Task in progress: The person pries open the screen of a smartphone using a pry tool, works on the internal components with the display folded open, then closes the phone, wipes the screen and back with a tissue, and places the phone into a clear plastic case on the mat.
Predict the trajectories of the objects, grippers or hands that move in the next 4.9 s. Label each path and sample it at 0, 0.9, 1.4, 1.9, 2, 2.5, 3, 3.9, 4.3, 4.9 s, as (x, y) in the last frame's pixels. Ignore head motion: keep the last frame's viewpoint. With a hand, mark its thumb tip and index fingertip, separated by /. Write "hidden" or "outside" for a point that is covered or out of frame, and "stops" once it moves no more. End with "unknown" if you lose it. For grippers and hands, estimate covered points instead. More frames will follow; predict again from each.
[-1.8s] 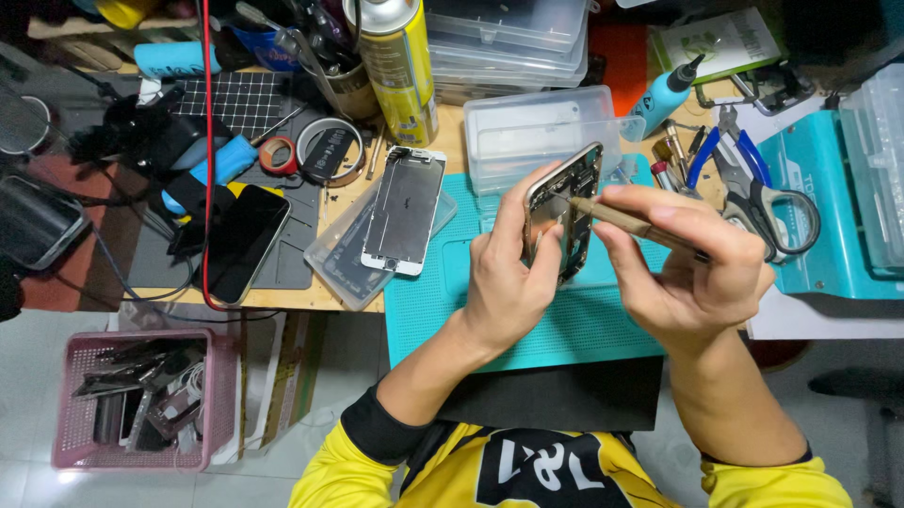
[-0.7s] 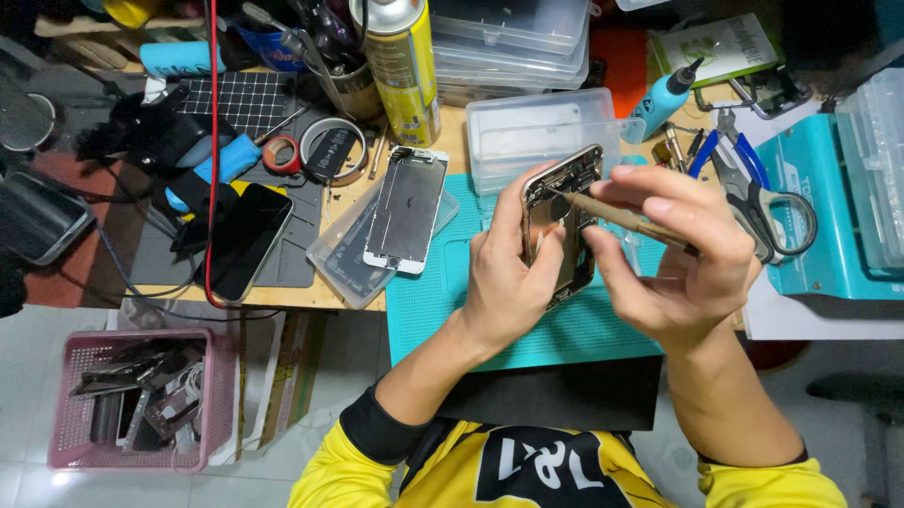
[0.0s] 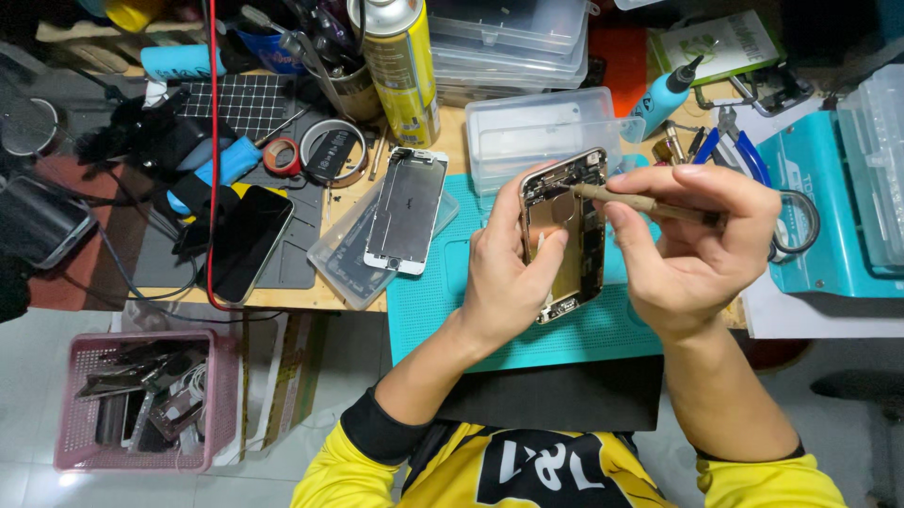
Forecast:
open smartphone body with exposed internals: (565, 234) (575, 236) (570, 243) (571, 243) (572, 242) (565, 228) (561, 218) (552, 234) (442, 205) (436, 211)
gold precision screwdriver: (648, 205) (659, 205) (658, 187) (660, 186) (660, 187) (632, 228) (650, 213) (683, 206) (679, 189) (716, 168)
left hand: (558, 233)/(548, 165) (567, 238)/(559, 173) (563, 239)/(558, 178) (565, 237)/(561, 176) (565, 240)/(560, 180) (554, 231)/(549, 161) (548, 229)/(541, 159) (547, 230)/(538, 165) (437, 194)/(405, 144) (400, 177)/(412, 162)
right hand: (615, 202)/(690, 176) (627, 202)/(710, 174) (627, 190)/(701, 154) (631, 190)/(702, 152) (632, 189)/(703, 154) (602, 227)/(668, 222) (618, 214)/(700, 194) (650, 202)/(746, 184) (680, 187)/(728, 140) (720, 159)/(760, 128)

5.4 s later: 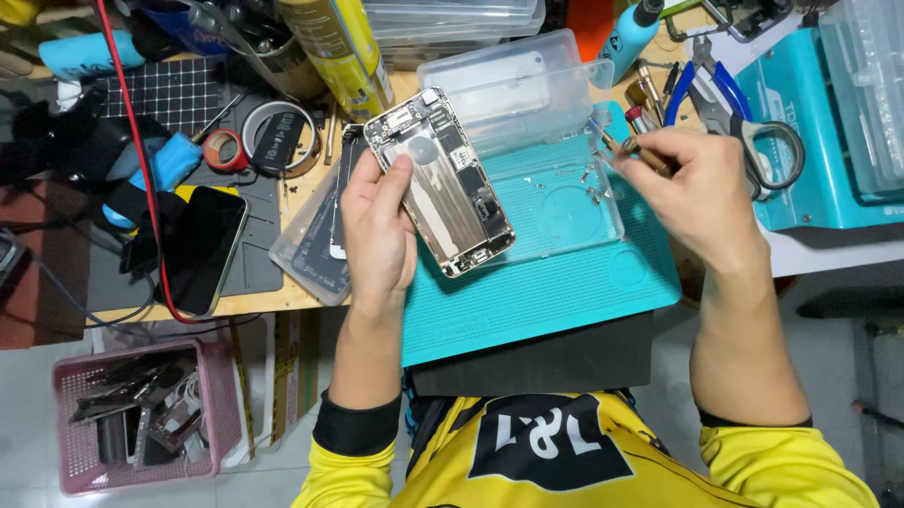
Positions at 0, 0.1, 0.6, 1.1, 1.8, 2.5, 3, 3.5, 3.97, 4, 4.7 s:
open smartphone body with exposed internals: (439, 182) (435, 173) (374, 171) (222, 211) (307, 205) (280, 210) (401, 186) (521, 217) (522, 235) stops
gold precision screwdriver: (643, 155) (632, 170) (585, 194) (489, 208) (499, 180) (401, 202) (635, 107) (756, 114) (701, 117) (695, 123) (672, 204)
white-framed phone display panel: (347, 190) (347, 190) (347, 190) (347, 190) (347, 190) (362, 192) (539, 90) (663, 108) (634, 159) (629, 166) (496, 81)
left hand: (401, 160)/(410, 135) (407, 164)/(403, 129) (349, 183)/(337, 141) (219, 226)/(171, 182) (316, 222)/(301, 166) (281, 219)/(255, 183) (388, 207)/(375, 160) (516, 231)/(464, 157) (530, 200)/(502, 128) (536, 190)/(512, 115) (497, 140)/(489, 86)
right hand: (621, 160)/(630, 147) (609, 180)/(620, 164) (583, 201)/(592, 198) (482, 218)/(475, 207) (473, 186)/(475, 183) (393, 216)/(410, 228) (614, 109)/(614, 128) (721, 116)/(714, 138) (692, 127)/(698, 133) (690, 129)/(693, 133) (646, 154)/(633, 138)

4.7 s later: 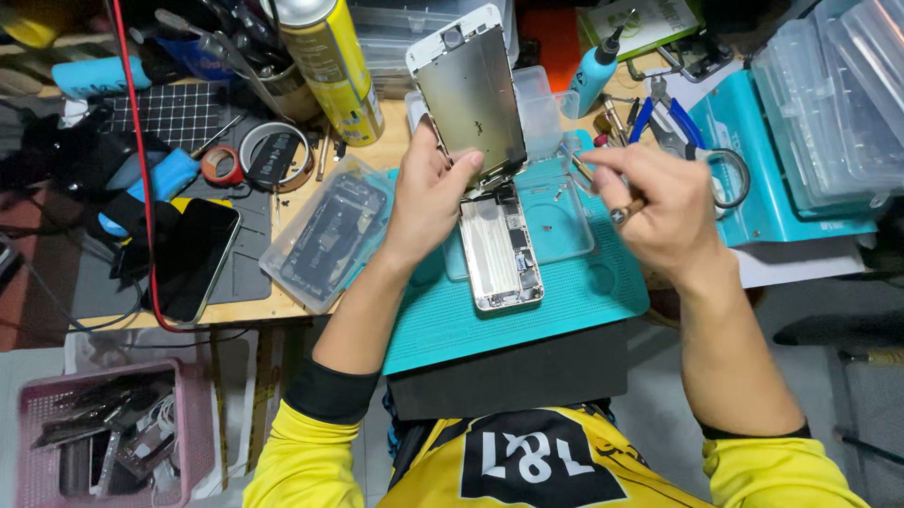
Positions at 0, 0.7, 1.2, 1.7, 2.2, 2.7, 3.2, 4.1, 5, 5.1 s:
gold precision screwdriver: (629, 210) (565, 235) (537, 227) (535, 222) (531, 220) (528, 223) (523, 225) (526, 226) (516, 233) (517, 233)
white-framed phone display panel: (469, 96) (456, 106) (503, 154) (494, 148) (479, 135) (470, 126) (469, 126) (466, 122) (473, 130) (468, 125)
left hand: (475, 156)/(468, 108) (471, 157)/(467, 116) (485, 179)/(495, 156) (480, 176)/(489, 160) (475, 173)/(476, 161) (475, 166)/(463, 161) stops
right hand: (605, 168)/(593, 153) (550, 200)/(527, 181) (536, 207)/(515, 198) (539, 206)/(508, 191) (537, 205)/(504, 187) (537, 211)/(501, 188) (534, 210)/(497, 190) (533, 208)/(500, 188) (520, 214)/(499, 192) (518, 210)/(500, 189)

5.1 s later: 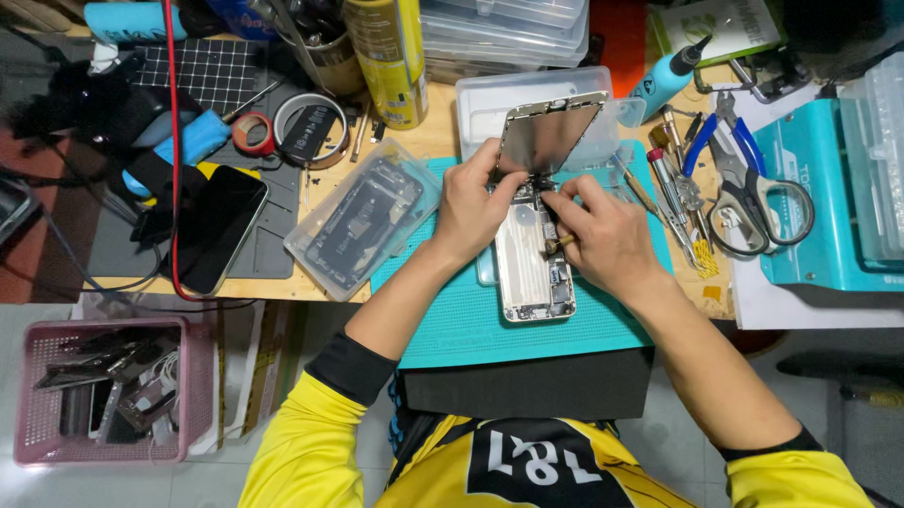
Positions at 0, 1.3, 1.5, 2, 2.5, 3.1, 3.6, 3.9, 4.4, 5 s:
gold precision screwdriver: (558, 246) (558, 242) (559, 240) (555, 242) (585, 232) (578, 229) (571, 240) stops
left hand: (522, 173)/(507, 167) (522, 175)/(506, 168) (522, 174)/(506, 168) (519, 174)/(503, 167) (521, 174)/(511, 159) (521, 175)/(511, 158) (521, 174)/(508, 155) (530, 182)/(508, 146) (535, 190)/(510, 136) (534, 189)/(509, 135)
right hand: (562, 221)/(547, 197) (563, 226)/(543, 200) (562, 219)/(544, 197) (558, 220)/(539, 199) (579, 212)/(560, 190) (579, 206)/(560, 185) (569, 214)/(552, 194) (566, 219)/(550, 197) stops

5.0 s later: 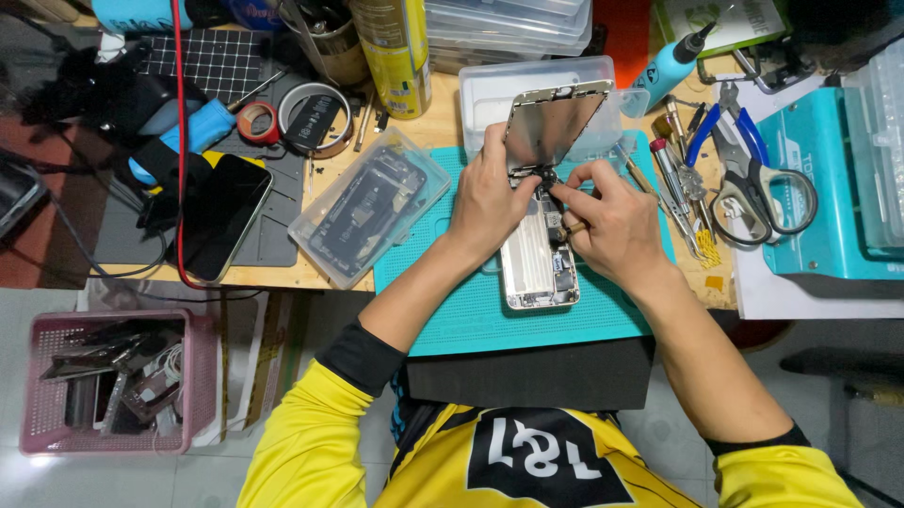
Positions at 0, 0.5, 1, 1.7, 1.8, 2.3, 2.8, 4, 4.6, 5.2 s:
white-framed phone display panel: (552, 127) (552, 126) (542, 130) (530, 129) (531, 127) (543, 128) (549, 131) stops
left hand: (537, 177)/(511, 123) (529, 170)/(509, 125) (524, 165)/(513, 147) (544, 171)/(522, 138) (544, 170)/(520, 138) (539, 173)/(508, 129) (537, 177)/(514, 135) (529, 162)/(515, 146) stops

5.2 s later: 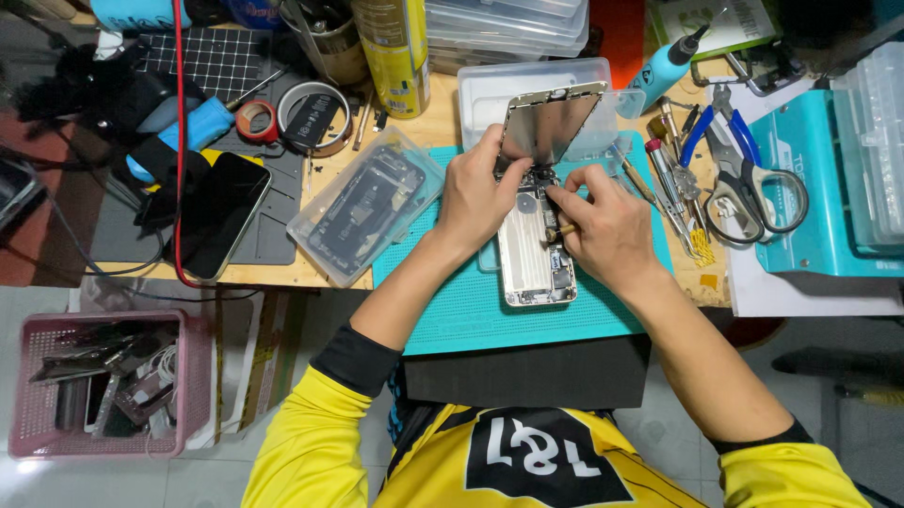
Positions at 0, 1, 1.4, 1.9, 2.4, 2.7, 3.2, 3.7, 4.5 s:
gold precision screwdriver: (562, 231) (568, 225) (568, 227) (556, 234) (552, 239) (554, 238) (561, 239) (576, 228) (580, 227)
left hand: (527, 161)/(511, 150) (517, 167)/(511, 149) (519, 162)/(507, 150) (519, 162)/(511, 149) (520, 163)/(510, 150) (519, 160)/(507, 151) (520, 160)/(510, 145) (537, 174)/(506, 122) (537, 179)/(504, 120)
right hand: (562, 209)/(551, 191) (571, 202)/(556, 187) (570, 205)/(553, 191) (566, 213)/(552, 193) (566, 213)/(549, 192) (566, 213)/(549, 190) (564, 215)/(546, 190) (576, 204)/(559, 183) (581, 206)/(559, 185)

